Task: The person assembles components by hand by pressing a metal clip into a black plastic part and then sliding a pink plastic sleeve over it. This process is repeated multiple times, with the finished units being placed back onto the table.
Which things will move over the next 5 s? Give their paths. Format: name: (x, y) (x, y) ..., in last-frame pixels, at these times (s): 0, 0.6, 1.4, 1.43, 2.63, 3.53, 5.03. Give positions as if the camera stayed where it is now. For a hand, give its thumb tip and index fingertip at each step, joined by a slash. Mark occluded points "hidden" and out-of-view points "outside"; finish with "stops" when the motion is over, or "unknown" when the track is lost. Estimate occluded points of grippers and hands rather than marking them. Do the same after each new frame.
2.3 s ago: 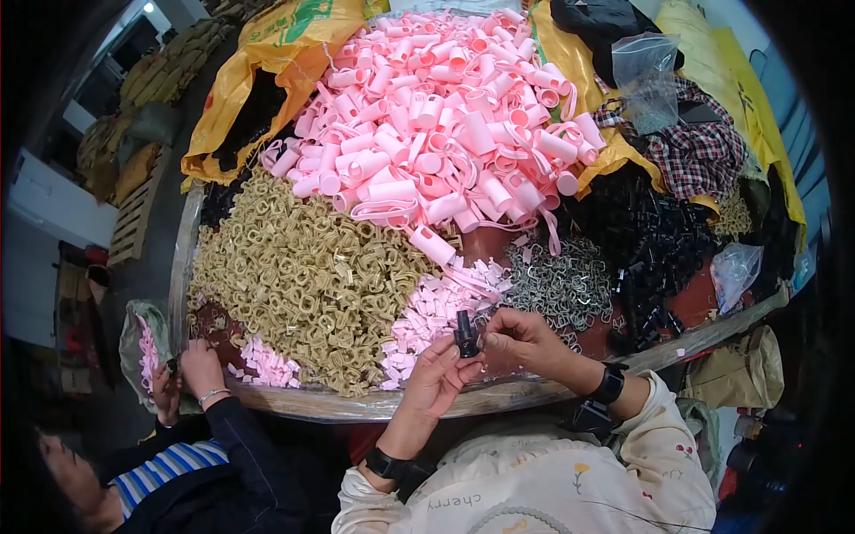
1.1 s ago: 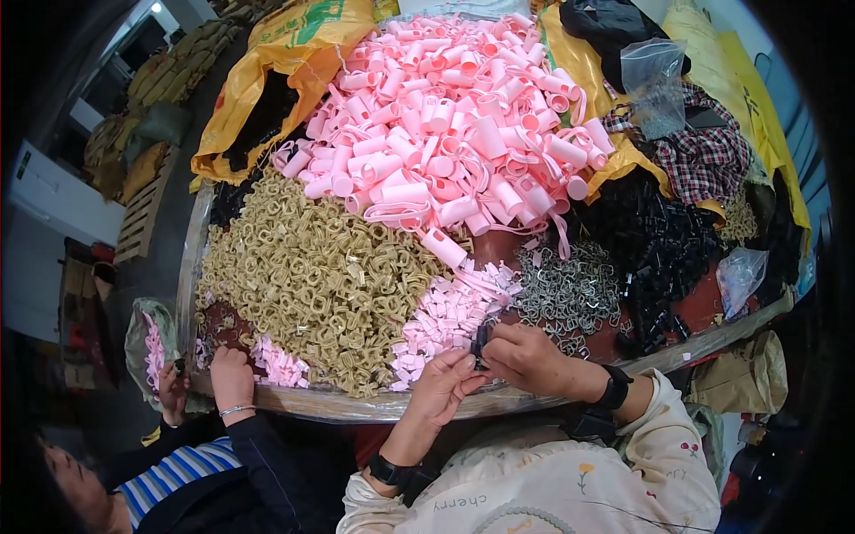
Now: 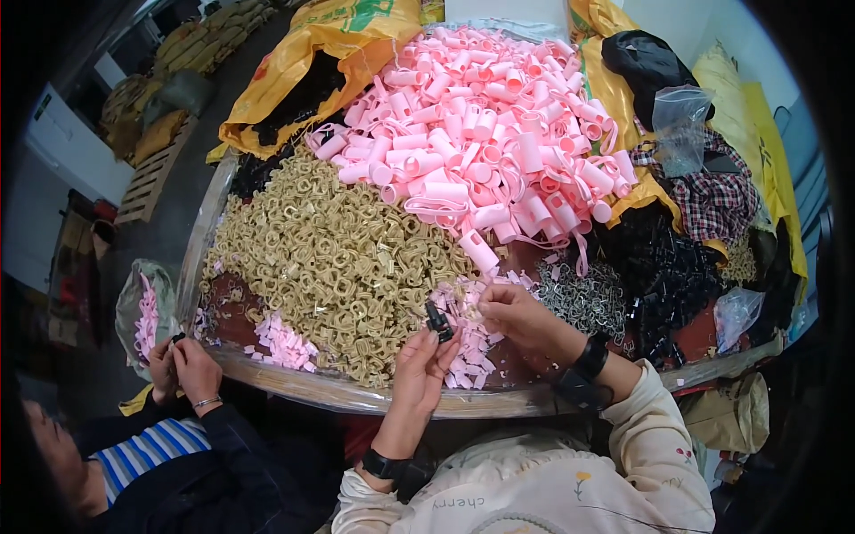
black plastic part: (438, 322) (463, 323) (479, 335) (477, 332) (488, 329) (456, 322) (503, 362)
pink plastic sleeve: (478, 251) (478, 251) (478, 251) (478, 251) (478, 251) (500, 287) (522, 363)
beige plastic ring: hidden (484, 327) (479, 344) (476, 344) (479, 344) (452, 334) hidden
left hand: (431, 333)/(442, 326) (456, 337)/(466, 327) (471, 351)/(480, 340) (467, 349)/(475, 337) (474, 349)/(484, 337) (451, 331)/(457, 321) (493, 358)/(491, 338)
right hand: (482, 312)/(485, 314) (486, 324)/(489, 319) (488, 334)/(489, 337) (492, 335)/(495, 336) (490, 352)/(493, 336) (501, 301)/(500, 271) (516, 383)/(511, 353)

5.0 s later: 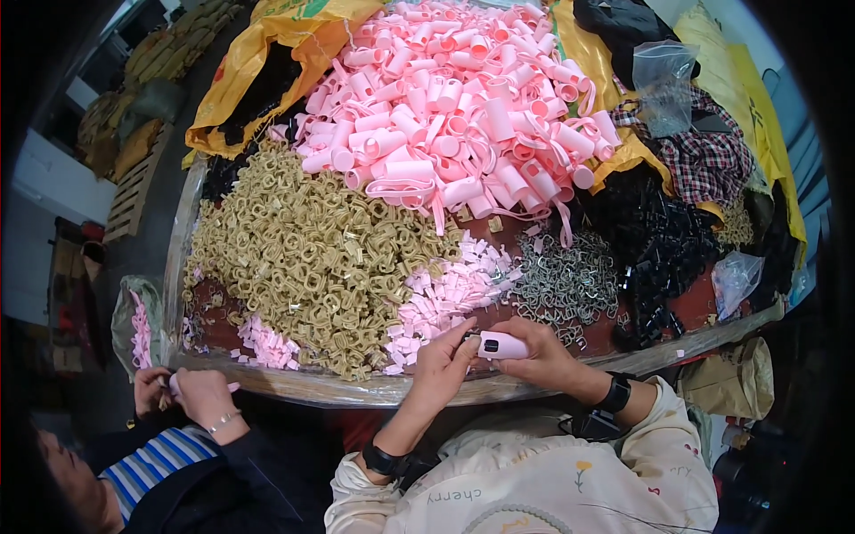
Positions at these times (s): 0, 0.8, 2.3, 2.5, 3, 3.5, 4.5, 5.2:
black plastic part: hidden hidden hidden hidden (535, 289) (425, 308) (463, 345) (468, 334)
left hand: (475, 340)/(473, 319) (499, 364)/(476, 297) (623, 300)/(633, 288) (618, 303)/(626, 286) (530, 291)/(529, 273) (415, 312)/(416, 293) (482, 345)/(479, 335) (488, 331)/(486, 331)
right hand: (501, 366)/(493, 334) (504, 403)/(476, 347) (687, 391)/(700, 377) (648, 350)/(660, 326) (556, 317)/(556, 306) (506, 333)/(503, 328) (488, 335)/(487, 330) (501, 337)/(502, 329)

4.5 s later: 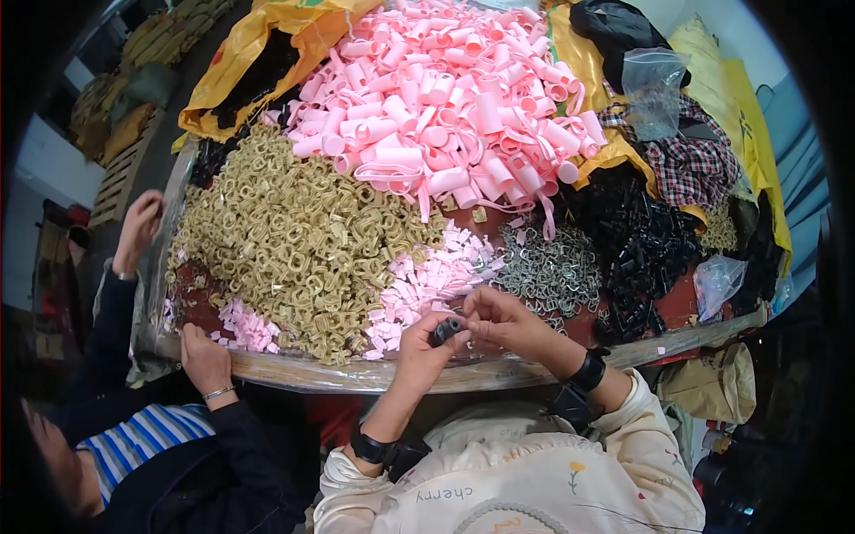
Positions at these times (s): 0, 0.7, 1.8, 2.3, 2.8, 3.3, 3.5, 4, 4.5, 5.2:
black plastic part: (445, 331) (450, 321) (484, 331) (487, 317) (488, 308) (490, 306) (483, 304) (480, 307) (480, 310) (488, 318)
metal clip: hidden hidden hidden hidden (534, 299) (506, 309) (503, 310) (497, 313) (509, 304) hidden
left hand: (464, 332)/(460, 322) (470, 318)/(468, 319) (480, 338)/(489, 326) (473, 325)/(486, 316) (474, 314)/(486, 310) (480, 313)/(494, 302) (474, 312)/(488, 301) (468, 315)/(483, 305) (468, 318)/(481, 308) (476, 328)/(486, 318)
right hand: (470, 321)/(469, 316) (482, 324)/(484, 316) (495, 341)/(499, 336) (540, 296)/(540, 292) (538, 291)/(537, 298) (513, 305)/(509, 312) (510, 308)/(507, 316) (501, 312)/(503, 314) (511, 308)/(511, 306) (504, 334)/(503, 328)

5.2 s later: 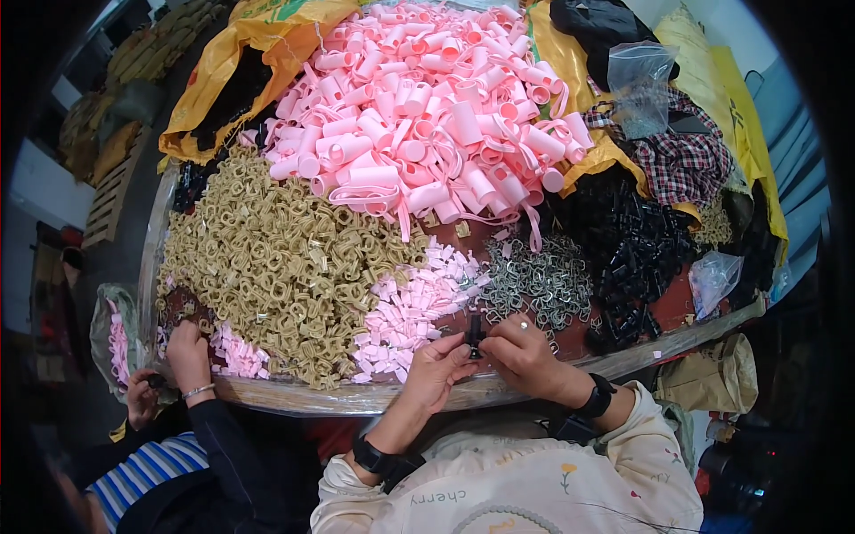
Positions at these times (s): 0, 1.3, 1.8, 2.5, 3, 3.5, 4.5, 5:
black plastic part: (474, 336) (449, 317) (458, 322) (447, 320) (460, 303) (475, 317) (454, 320) (474, 340)
pink plastic sleeve: hidden hidden hidden hidden hidden hidden (494, 316) (487, 338)
beige plastic ring: hidden (469, 310) (459, 335) (447, 335) (460, 321) hidden hidden hidden
left hand: (463, 347)/(473, 335) (443, 333)/(446, 317) (454, 341)/(460, 325) (446, 336)/(449, 324) (451, 324)/(458, 311) (462, 334)/(477, 328) (446, 326)/(452, 309) (459, 339)/(463, 327)
right hand: (491, 353)/(489, 347) (477, 303)/(477, 304) (469, 335)/(468, 324) (511, 255)/(507, 248) (480, 316)/(471, 302) (479, 336)/(470, 320) (502, 334)/(482, 301) (492, 351)/(471, 325)

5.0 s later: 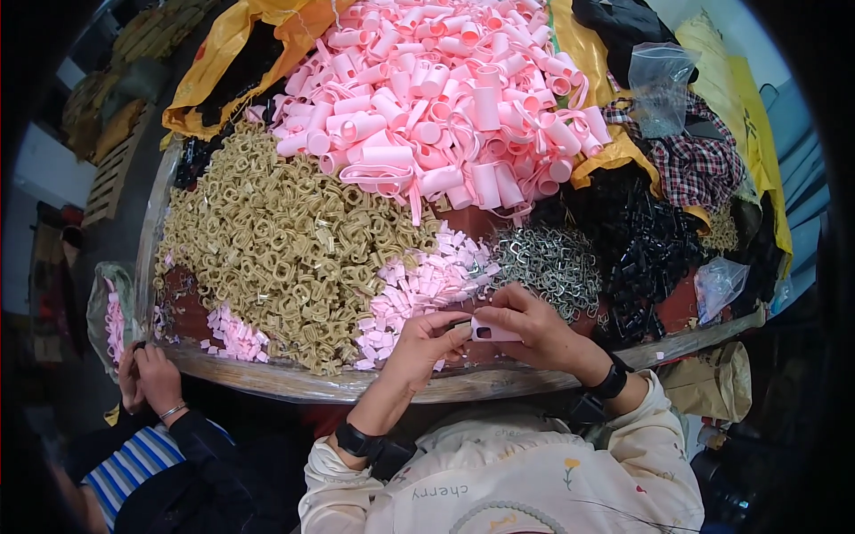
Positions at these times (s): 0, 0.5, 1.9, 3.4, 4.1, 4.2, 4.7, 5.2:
black plastic part: hidden hidden hidden (512, 230) (434, 320) (433, 335) (427, 327) (473, 320)
pink plastic sleeve: (496, 330) (490, 343) (514, 363) hidden hidden hidden hidden hidden
left hand: (467, 328)/(471, 316) (463, 341)/(468, 331) (487, 354)/(471, 290) (504, 215)/(506, 219) (433, 323)/(438, 316) (449, 336)/(447, 325) (454, 320)/(446, 319) (467, 324)/(478, 304)
right hand: (500, 343)/(481, 315) (490, 360)/(476, 327) (500, 392)/(472, 324) (651, 359)/(652, 352) (486, 318)/(489, 313) (469, 326)/(468, 326) (468, 324)/(466, 336) (493, 328)/(490, 322)

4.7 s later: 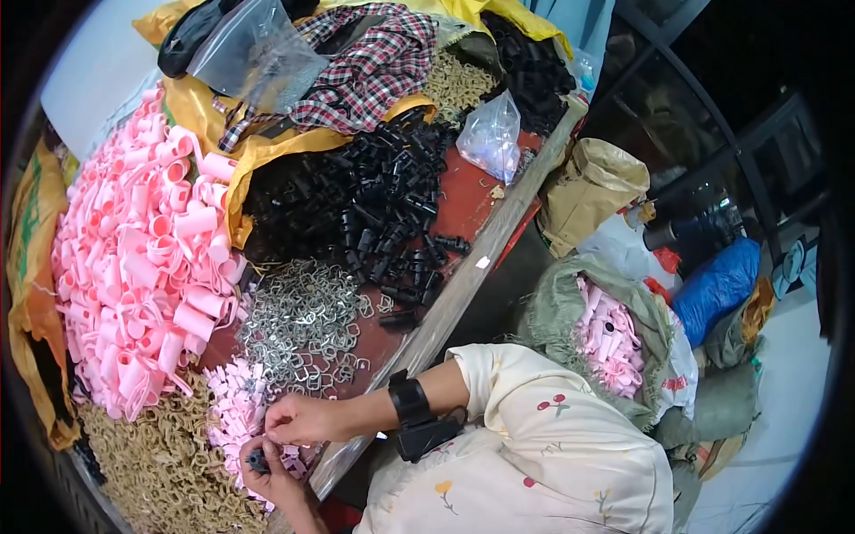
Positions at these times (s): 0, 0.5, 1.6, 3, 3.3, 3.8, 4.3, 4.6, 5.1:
black plastic part: (258, 461) (275, 429) (297, 440) (278, 420) (275, 421) (267, 432) (269, 430) (268, 432) (270, 438)
metal clip: hidden hidden hidden hidden hidden (290, 421) (281, 429) (279, 420) (267, 438)
left hand: (267, 439)/(266, 440) (271, 438)/(268, 412) (298, 447)/(300, 425) (273, 436)/(279, 416) (270, 437)/(276, 416) (264, 450)/(272, 425) (269, 449)/(270, 427) stops
right hand: (273, 436)/(283, 444) (288, 423)/(283, 420) (309, 443)/(304, 442) (298, 367)/(310, 373) (299, 364)/(303, 361) (299, 413)/(295, 409) (288, 432)/(290, 423) (283, 418)/(289, 415) (273, 431)/(274, 427)

